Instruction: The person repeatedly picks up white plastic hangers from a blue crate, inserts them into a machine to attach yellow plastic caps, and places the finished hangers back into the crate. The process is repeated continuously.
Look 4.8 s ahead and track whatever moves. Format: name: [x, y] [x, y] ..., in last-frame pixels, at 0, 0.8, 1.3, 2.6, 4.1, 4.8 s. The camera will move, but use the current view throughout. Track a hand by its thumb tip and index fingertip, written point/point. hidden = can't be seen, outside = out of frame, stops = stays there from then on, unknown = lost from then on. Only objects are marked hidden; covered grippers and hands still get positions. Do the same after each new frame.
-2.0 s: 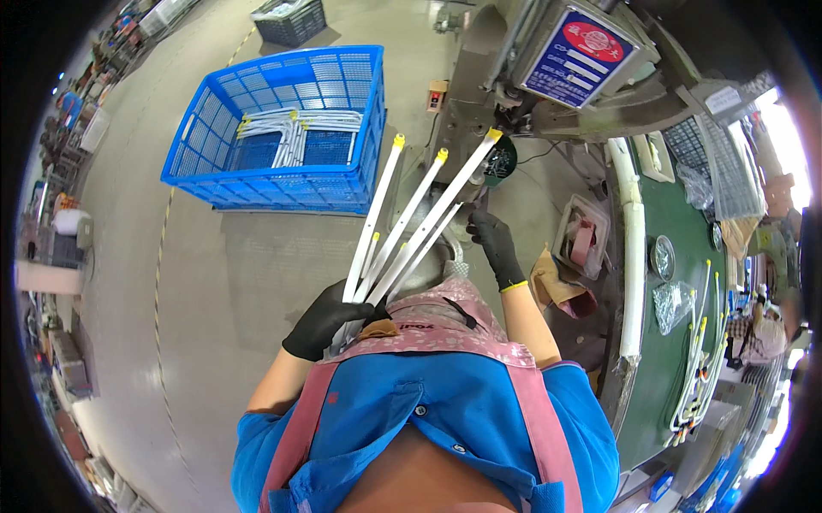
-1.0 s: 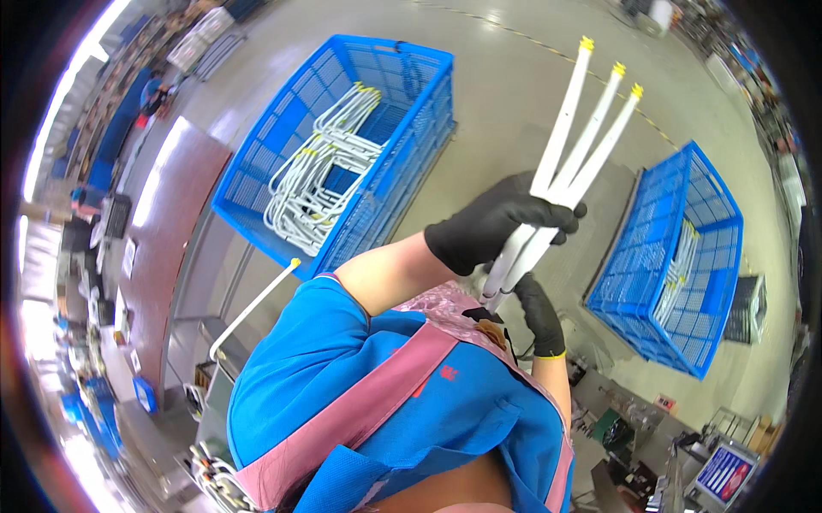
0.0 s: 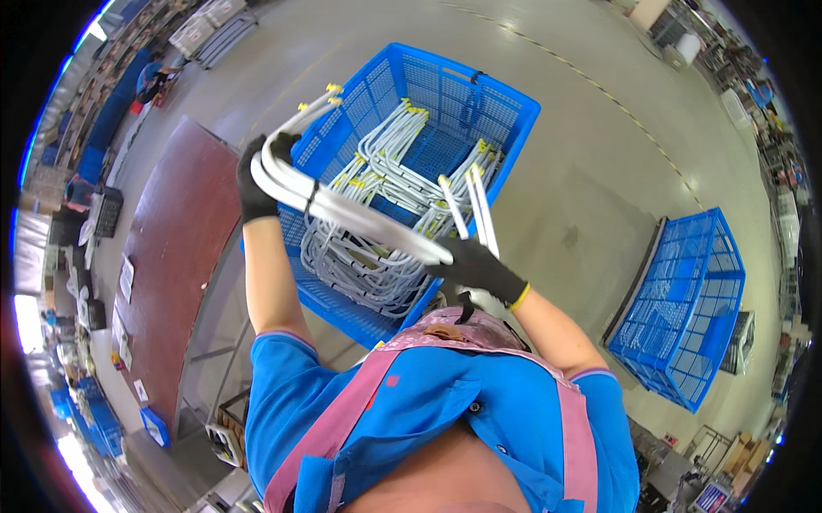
bundle of white bent hanger tubes with yellow caps: [353, 215] [439, 177] hidden hidden hidden hidden
bundle of white bent hanger tubes with yellow caps: hidden hidden hidden [628, 354] [727, 356] [743, 383]
left hand: [260, 141]/[288, 135] [478, 275]/[478, 272] [591, 263]/[587, 260] [621, 349]/[616, 342] [729, 355]/[718, 362] [743, 361]/[732, 365]
right hand: [429, 269]/[434, 247] [570, 337]/[571, 340] [616, 353]/[609, 356] [663, 386]/[655, 394] [654, 384]/[644, 398] [747, 387]/[747, 371]

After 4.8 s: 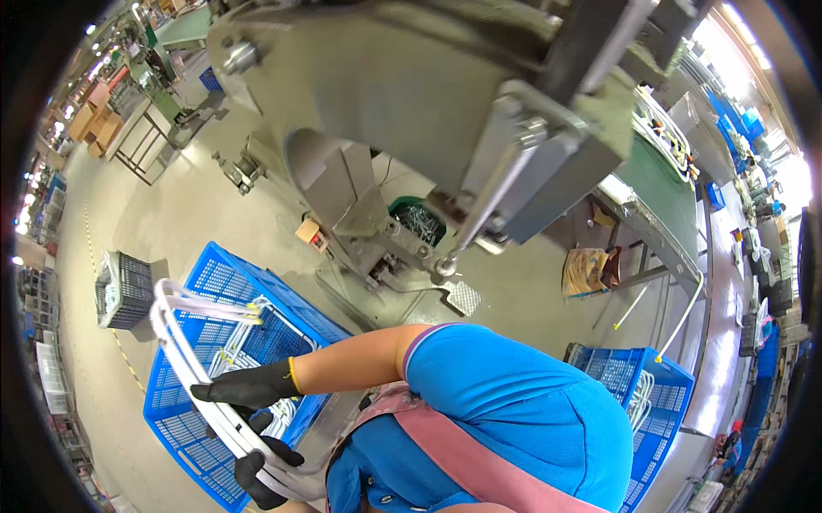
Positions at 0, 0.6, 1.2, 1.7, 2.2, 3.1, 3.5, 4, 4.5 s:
bundle of white bent hanger tubes with yellow caps: [205, 391] [358, 408] [440, 430] [486, 390] [516, 341] [485, 346] [486, 354] [485, 351] [479, 349]
left hand: [251, 453]/[262, 428] [441, 482]/[422, 463] [486, 457]/[471, 432] [535, 431]/[509, 423] [569, 398]/[537, 390] [528, 415]/[510, 401] [533, 429]/[512, 410] [525, 427]/[511, 409] [519, 426]/[509, 410]
right hand: [192, 387]/[209, 419] [301, 278]/[274, 334] [503, 477]/[500, 476] [488, 329]/[469, 323] [456, 251]/[440, 238] [411, 249]/[394, 243] [412, 247]/[410, 252] [453, 259]/[444, 250] [457, 255]/[449, 245]

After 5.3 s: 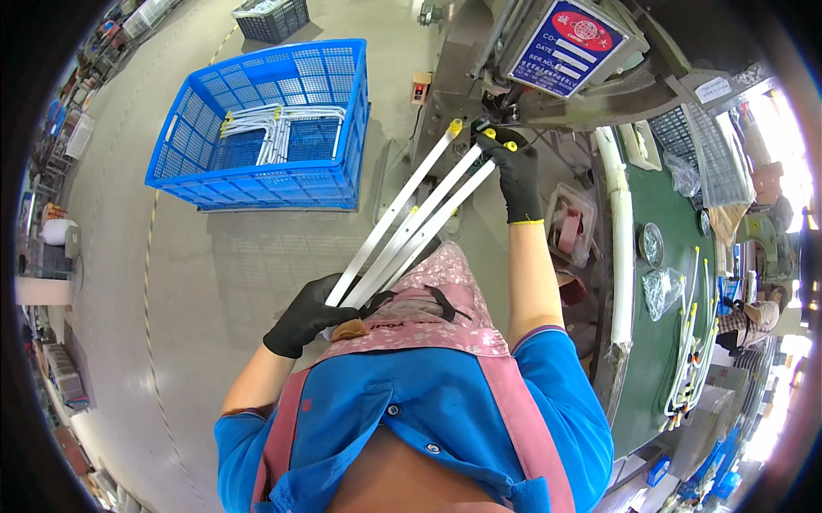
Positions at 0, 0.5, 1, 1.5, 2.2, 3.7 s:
bundle of white bent hanger tubes with yellow caps: [411, 224] [409, 229] [407, 233] [407, 229] [410, 229] [381, 223]
left hand: [359, 314]/[365, 288] [357, 314]/[361, 289] [360, 314]/[366, 291] [363, 312]/[365, 291] [361, 304]/[364, 289] [327, 305]/[329, 290]
right hand: [484, 139]/[484, 132] [477, 139]/[480, 133] [478, 138]/[480, 132] [470, 149]/[474, 143] [491, 164]/[490, 152] [450, 174]/[457, 159]

